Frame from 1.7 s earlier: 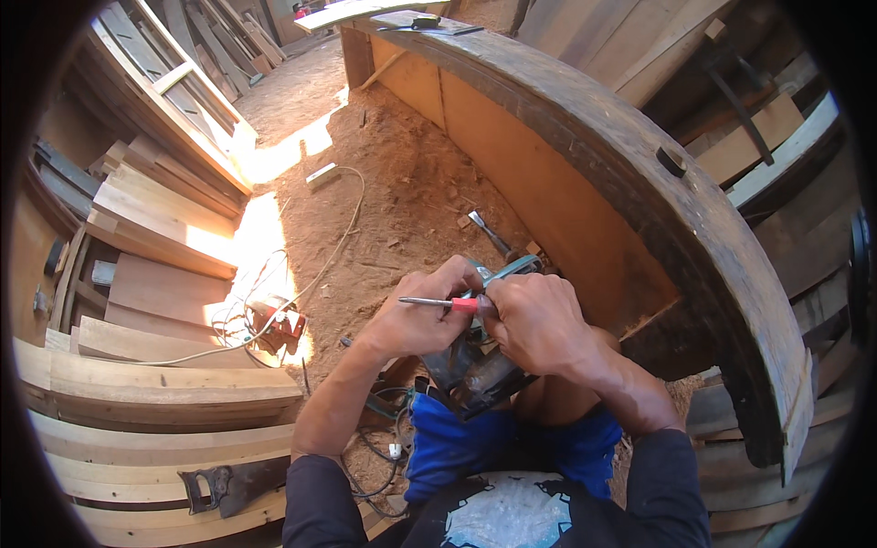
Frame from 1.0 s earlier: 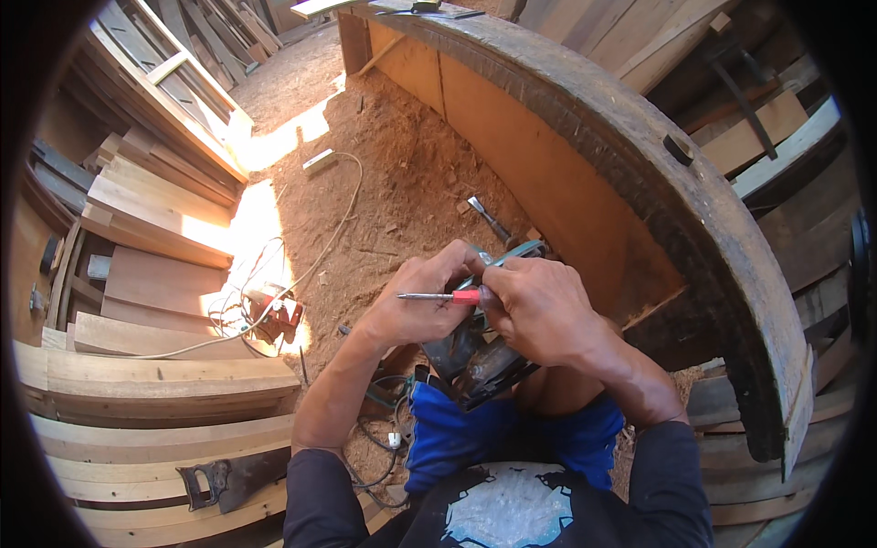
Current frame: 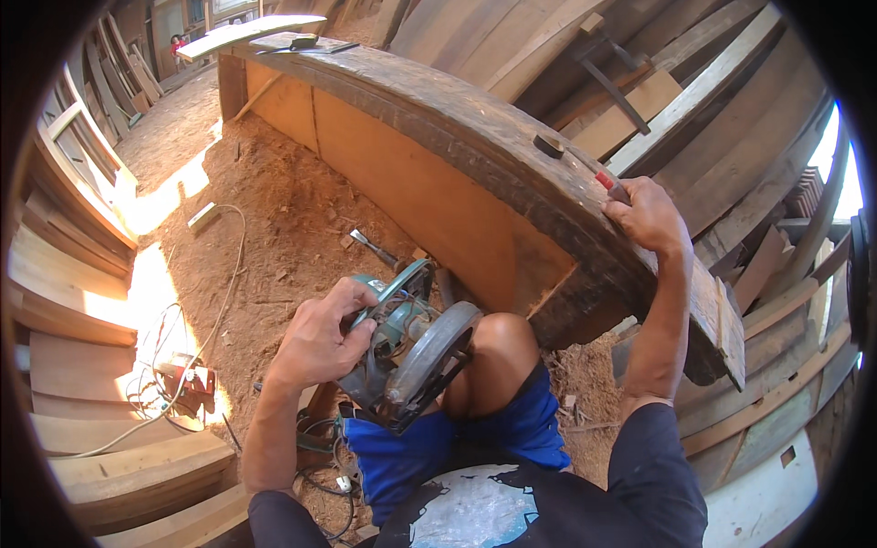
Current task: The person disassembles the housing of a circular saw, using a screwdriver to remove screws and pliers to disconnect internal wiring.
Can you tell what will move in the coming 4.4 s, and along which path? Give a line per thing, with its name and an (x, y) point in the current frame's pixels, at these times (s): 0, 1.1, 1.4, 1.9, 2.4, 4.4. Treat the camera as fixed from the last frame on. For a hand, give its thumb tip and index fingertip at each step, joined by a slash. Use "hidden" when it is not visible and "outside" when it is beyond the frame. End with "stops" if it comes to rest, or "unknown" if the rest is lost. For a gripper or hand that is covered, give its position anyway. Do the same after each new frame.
teal circular saw: (408, 342) (412, 343) (404, 348) (394, 349) (399, 353) (389, 345)
screwdriver with red and clear handle: (607, 182) (635, 209) stops
left hand: (366, 325)/(365, 300) (394, 363)/(373, 289) (376, 356)/(363, 286) (362, 344)/(345, 286) (361, 347)/(355, 326) (327, 343)/(324, 332)
right hand: (610, 205)/(617, 202) (654, 200)/(661, 175) (435, 331)/(415, 299) (419, 327)/(390, 305) (400, 318)/(402, 290) (418, 331)/(412, 309)

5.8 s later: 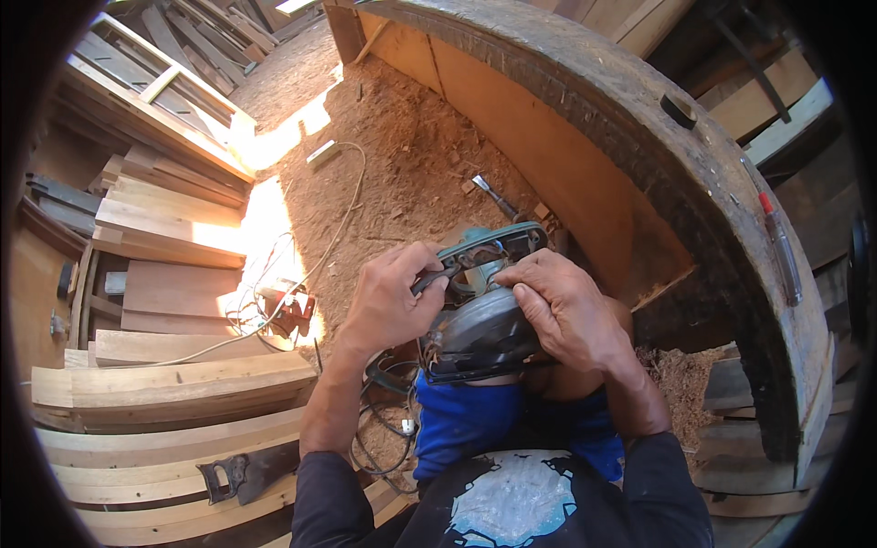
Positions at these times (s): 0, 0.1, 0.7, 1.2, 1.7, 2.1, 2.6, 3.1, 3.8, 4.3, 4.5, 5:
left hand: (439, 282)/(434, 261) (439, 280)/(434, 261) (448, 257)/(471, 239) (433, 277)/(462, 221) (433, 261)/(450, 228) (429, 302)/(435, 267) (420, 275)/(430, 284) (416, 278)/(428, 282) (411, 278)/(424, 285) (415, 259)/(429, 273) (415, 260)/(429, 273) (416, 266)/(423, 279)
right hand: (518, 291)/(509, 277) (520, 290)/(509, 280) (524, 300)/(511, 281) (556, 313)/(553, 270) (661, 322)/(668, 275) (546, 304)/(542, 270) (546, 301)/(541, 269) (546, 303)/(541, 271) (619, 340)/(634, 268) (802, 276)/(813, 256) (793, 274)/(797, 249) (789, 272)/(800, 245)

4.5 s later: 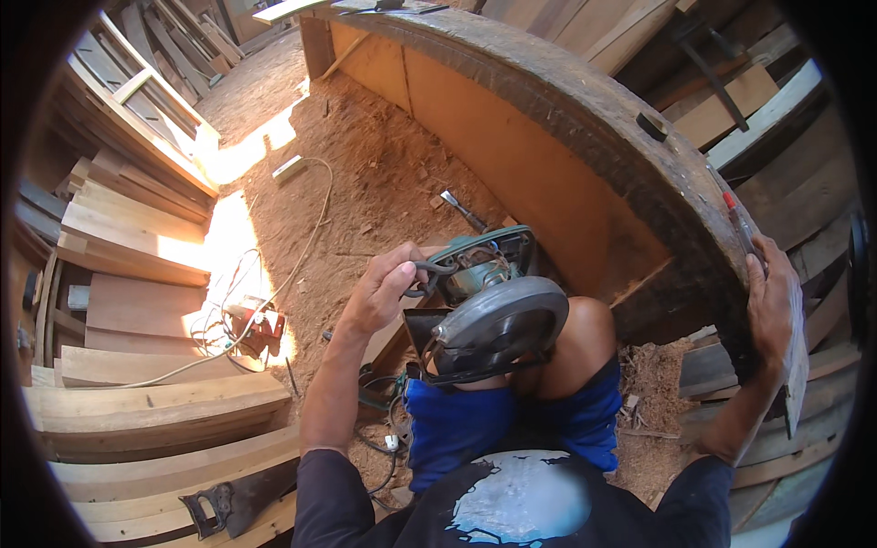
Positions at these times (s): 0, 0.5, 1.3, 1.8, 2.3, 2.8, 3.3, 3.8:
left hand: (410, 266)/(421, 279) (411, 272)/(415, 286) (407, 295)/(414, 300) (450, 277)/(464, 233) (439, 276)/(482, 251) (440, 275)/(465, 265) (441, 276)/(471, 261) (446, 277)/(476, 248)
right hand: (757, 256)/(758, 235) (753, 256)/(761, 232) (512, 278)/(503, 260) (519, 281)/(507, 273) (523, 303)/(513, 283) (545, 283)/(538, 265) (504, 269)/(502, 246) (523, 250)/(520, 254)

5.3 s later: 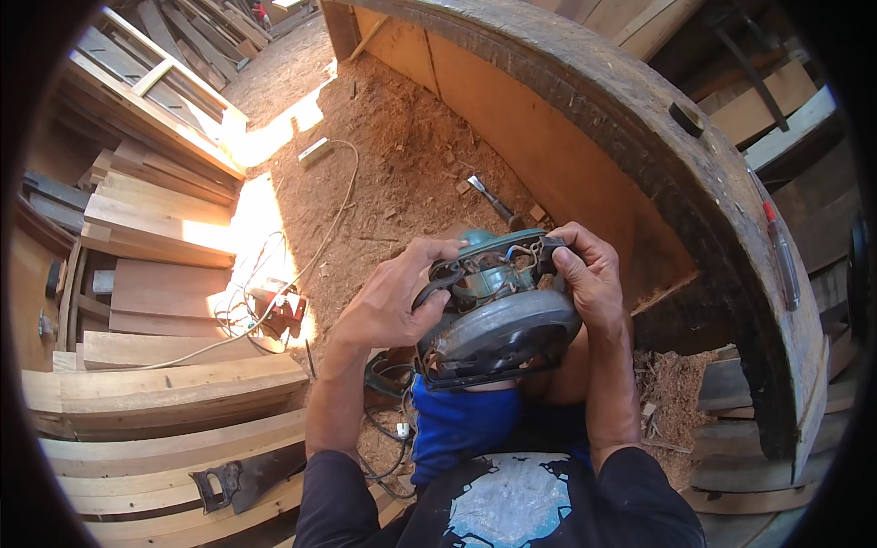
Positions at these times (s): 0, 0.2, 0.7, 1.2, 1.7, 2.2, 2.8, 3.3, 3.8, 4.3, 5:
teal circular saw: (493, 308) (493, 306) (495, 308) (503, 310) (502, 311) (460, 319) (467, 312) (465, 311) (463, 309) (465, 311) (487, 318)
left hand: (440, 289)/(451, 250) (425, 286)/(436, 266) (421, 288)/(429, 276) (485, 274)/(492, 246) (484, 270)/(495, 256) (374, 273)/(383, 244) (386, 271)/(402, 271) (389, 271)/(403, 268) (399, 279)/(396, 265) (399, 287)/(395, 275) (434, 316)/(431, 302)
right hand: (554, 249)/(544, 246) (551, 250)/(541, 244) (548, 248)/(539, 245) (565, 257)/(551, 252) (556, 254)/(543, 250) (518, 257)/(508, 252) (530, 244)/(519, 240) (526, 240)/(516, 236) (521, 239)/(512, 238) (527, 247)/(517, 244) (578, 277)/(557, 267)

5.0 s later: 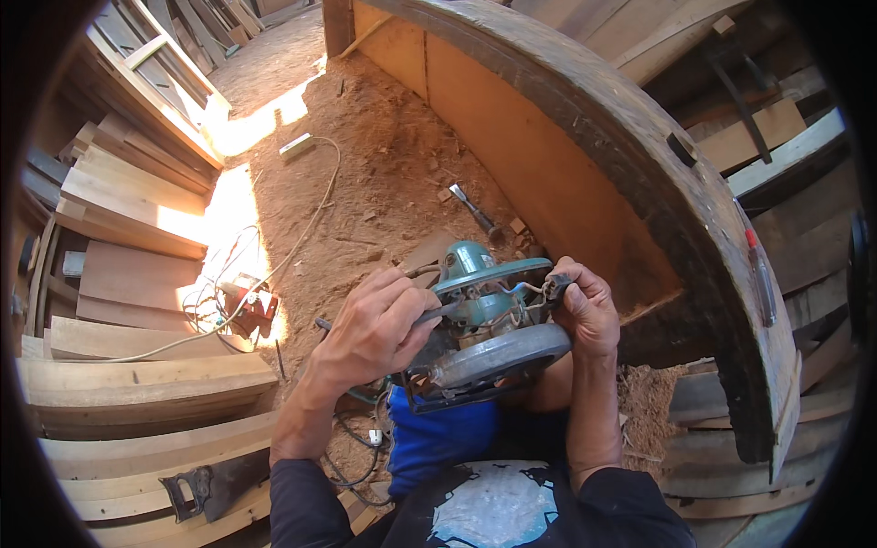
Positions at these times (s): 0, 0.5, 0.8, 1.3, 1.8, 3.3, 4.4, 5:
left hand: (427, 322)/(427, 307) (429, 321)/(431, 302) (424, 312)/(425, 295) (418, 303)/(416, 288) (458, 282)/(480, 262) (430, 309)/(453, 300) (430, 298)/(444, 253) (450, 289)/(468, 249)
right hand: (572, 290)/(550, 279) (576, 293)/(555, 282) (569, 288)/(551, 276) (556, 276)/(542, 270) (540, 274)/(527, 266) (537, 316)/(493, 294) (564, 305)/(520, 283) (569, 294)/(557, 281)

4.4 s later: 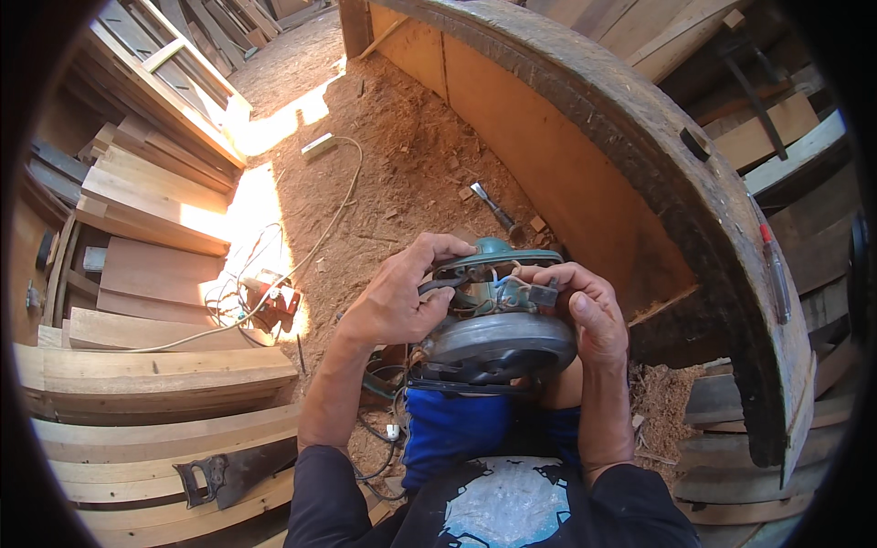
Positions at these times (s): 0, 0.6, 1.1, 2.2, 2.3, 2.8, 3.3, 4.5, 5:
teal circular saw: (493, 318) (511, 311) (510, 314) (510, 313) (506, 314) (501, 321) (499, 320) (502, 318) (507, 316)
screwdriver with red and clear handle: (770, 248) (770, 248) (770, 248) (689, 296) (599, 338) (560, 313) (555, 313) (555, 302) (557, 300)
left hand: (448, 291)/(462, 247) (468, 282)/(485, 243) (471, 265)/(492, 234) (484, 269)/(492, 246) (485, 269)/(488, 250) (493, 269)/(485, 265) (493, 263)/(478, 269) (498, 256)/(482, 269) (494, 253)/(482, 266)
right hand: (578, 298)/(535, 277) (585, 288)/(573, 276) (718, 344)/(725, 305) (726, 350)/(729, 302) (649, 370)/(644, 327) (595, 349)/(586, 313) (586, 353)/(574, 313) (583, 337)/(572, 302) (586, 319)/(577, 287)

